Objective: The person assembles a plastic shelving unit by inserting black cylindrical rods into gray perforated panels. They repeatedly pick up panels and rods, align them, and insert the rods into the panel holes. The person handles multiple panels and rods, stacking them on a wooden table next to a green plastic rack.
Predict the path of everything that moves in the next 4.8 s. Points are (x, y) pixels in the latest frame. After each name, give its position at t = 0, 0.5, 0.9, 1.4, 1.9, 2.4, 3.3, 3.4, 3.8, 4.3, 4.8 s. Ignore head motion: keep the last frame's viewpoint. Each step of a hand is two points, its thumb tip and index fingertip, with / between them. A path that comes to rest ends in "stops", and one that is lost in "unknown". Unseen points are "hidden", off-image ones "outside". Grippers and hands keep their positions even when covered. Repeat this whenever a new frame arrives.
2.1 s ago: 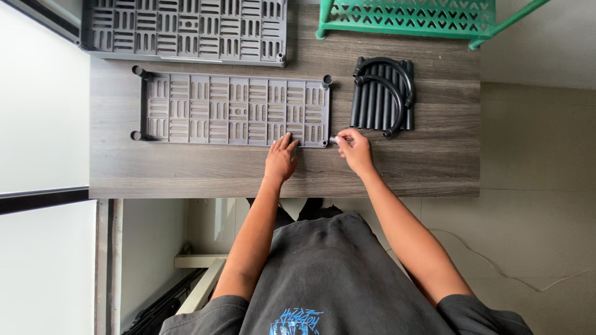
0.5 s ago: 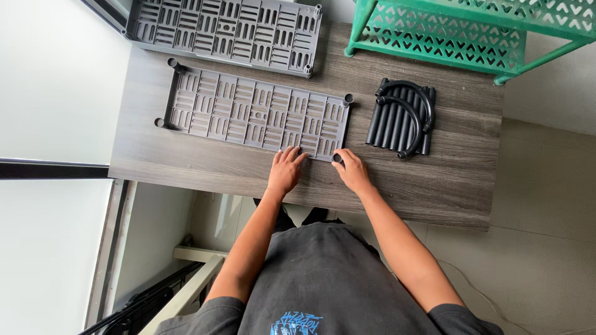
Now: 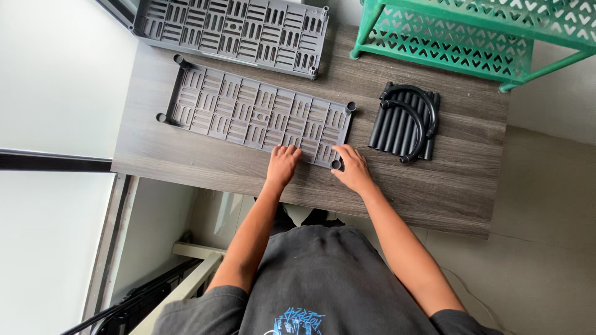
gray perforated shelf panel: (261, 117) (259, 118) (248, 122) (259, 105) (273, 110) (274, 123) (276, 125) (272, 124) (278, 124) (281, 124) (276, 119)
short black plastic foot: (336, 165) (334, 164) (338, 153) (360, 120) hidden hidden hidden hidden hidden hidden hidden
left hand: (293, 159)/(300, 152) (286, 158)/(292, 154) (283, 151)/(288, 147) (238, 132)/(226, 119) (228, 129)/(226, 128) (226, 139)/(225, 141) (230, 147)/(228, 154) (220, 141)/(216, 140) (214, 117)/(204, 93) (217, 116)/(210, 94) (280, 133)/(282, 113)
right hand: (333, 172)/(335, 149) (333, 173)/(333, 157) (331, 155)/(333, 146) (342, 143)/(344, 137) (374, 132)/(371, 123) (371, 127)/(363, 122) (367, 123)/(376, 116) (356, 125)/(363, 114) (283, 131)/(291, 111) (287, 132)/(295, 113) (357, 134)/(366, 125)

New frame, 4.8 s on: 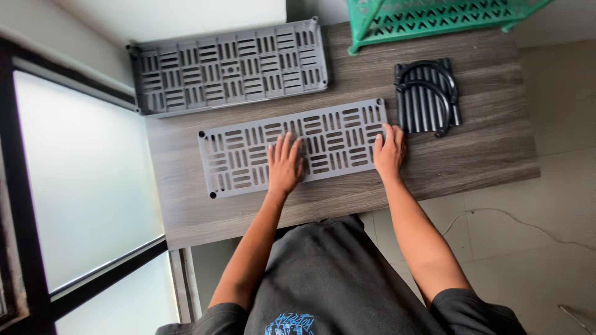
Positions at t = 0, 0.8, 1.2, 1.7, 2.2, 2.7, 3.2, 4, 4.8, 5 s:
gray perforated shelf panel: (294, 149) (291, 150) (293, 154) (291, 160) (293, 168) stops
black curved handle: (441, 94) (441, 94) (441, 94) (441, 94) (438, 106) (459, 100) (494, 107) (482, 106) stops
black curved handle: (441, 68) (441, 68) (441, 68) (441, 68) (441, 68) (441, 68) (441, 68) (426, 99) (541, 111) (541, 99)
left hand: (301, 160)/(297, 140) (318, 160)/(313, 138) (350, 164)/(339, 142) (341, 169)/(325, 148) (338, 170)/(323, 149) (349, 157)/(338, 135) (391, 148)/(391, 126) (385, 164)/(376, 147) (431, 145)/(429, 125) (442, 147)/(440, 127)
right hand: (377, 136)/(383, 124) (381, 141)/(385, 129) (424, 150)/(426, 143) (404, 146)/(405, 140) (439, 133)/(457, 125) (458, 134)/(463, 134) (488, 132)/(495, 135) (450, 124)/(461, 114) (524, 124)/(532, 122) (532, 125)/(542, 123)

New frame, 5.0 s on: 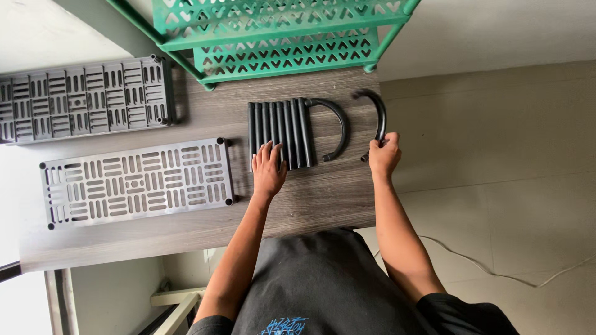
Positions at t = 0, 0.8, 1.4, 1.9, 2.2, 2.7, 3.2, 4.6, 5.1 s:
gray perforated shelf panel: (134, 184) (134, 184) (134, 184) (134, 184) (134, 184) (134, 184) (134, 173) stops
black curved handle: (382, 116) (371, 124) (353, 116) stops
black cylindrical rod: (260, 134) (262, 141) (245, 148) (217, 184) (228, 161) (258, 139) (233, 115) (200, 124) (202, 124)
left hand: (284, 163)/(279, 143) (260, 160)/(243, 150) (250, 176)/(247, 166) (211, 195)/(218, 194) (181, 170)/(196, 168) (198, 156)/(194, 137) (213, 162)/(197, 130) stops
right hand: (375, 142)/(383, 139) (367, 146)/(375, 147) (288, 170)/(288, 165) (234, 170)/(231, 152) (226, 167)/(230, 156) (238, 146)/(242, 139) (223, 130)/(227, 121) (211, 134)/(214, 125) (215, 134)/(217, 126)

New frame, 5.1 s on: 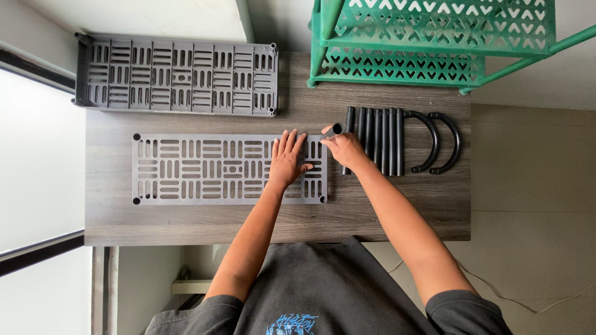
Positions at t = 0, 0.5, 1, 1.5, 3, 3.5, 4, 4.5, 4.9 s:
gray perforated shelf panel: (232, 169) (232, 170) (232, 168) (232, 165) (248, 174) (248, 174) (239, 172) stops
black cylindrical rod: (348, 140) (348, 140) (348, 140) (348, 132) (307, 194) (212, 152) (149, 128) stops
left hand: (312, 169)/(303, 134) (311, 169)/(303, 134) (311, 166)/(306, 136) (309, 165)/(307, 140) (267, 196)/(270, 187) (179, 175)/(175, 164) (180, 168)/(152, 141) (182, 171)/(158, 141) (182, 169)/(160, 140)
right hand: (323, 142)/(325, 134) (321, 141)/(324, 133) (323, 135)/(326, 128) (339, 150)/(347, 136) (304, 196)/(305, 184) (206, 156)/(209, 147) (155, 137)/(154, 124) stops

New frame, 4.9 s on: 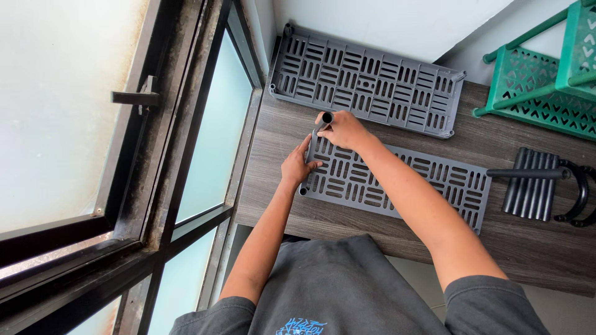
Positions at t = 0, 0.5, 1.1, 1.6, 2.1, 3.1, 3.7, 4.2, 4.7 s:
black cylindrical rod: (321, 125) (324, 119) (325, 117) (323, 119) (323, 122) (320, 122) (327, 104) (348, 116) (320, 125)
right hand: (320, 133)/(318, 122) (318, 127)/(319, 114) (315, 127)/(319, 119) (315, 124)/(318, 118) (314, 127)/(319, 120) (314, 130)/(318, 121) (312, 113)/(327, 107) (343, 110)/(349, 113) (312, 128)/(320, 122)

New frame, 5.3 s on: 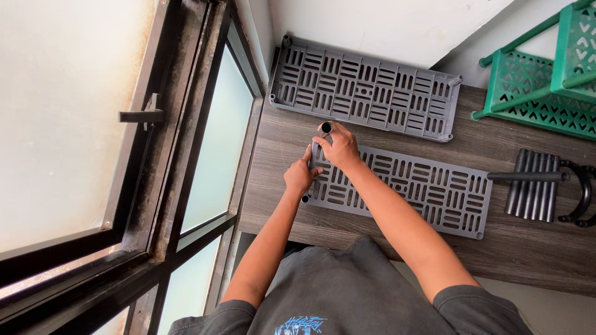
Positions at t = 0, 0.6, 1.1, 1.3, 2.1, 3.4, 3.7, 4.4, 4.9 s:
gray perforated shelf panel: (398, 188) (399, 184) (387, 187) (378, 186) (375, 187) (367, 200) stops
black cylindrical rod: (527, 176) (527, 176) (527, 176) (524, 178) (515, 174) (464, 174) stops
black cylindrical rod: (322, 133) (336, 151) stops
black cylindrical rod: (516, 182) (516, 182) (516, 182) (516, 182) (516, 182) (516, 182) (488, 189) (494, 199) (550, 243)
left hand: (322, 172)/(308, 145) (340, 171)/(336, 166) (435, 206)/(441, 191) (442, 203)/(449, 180) (440, 202)/(447, 177) (411, 230)/(417, 219) (415, 234)/(420, 221) (431, 231)/(442, 215) (435, 216)/(438, 198)
right hand: (315, 138)/(323, 131) (368, 160)/(371, 151) (529, 173)/(540, 159) (522, 164)/(520, 170) (515, 155)/(508, 169) (474, 211)/(486, 210) (462, 213)/(473, 217) (467, 224)/(478, 228) (568, 265)/(572, 260)

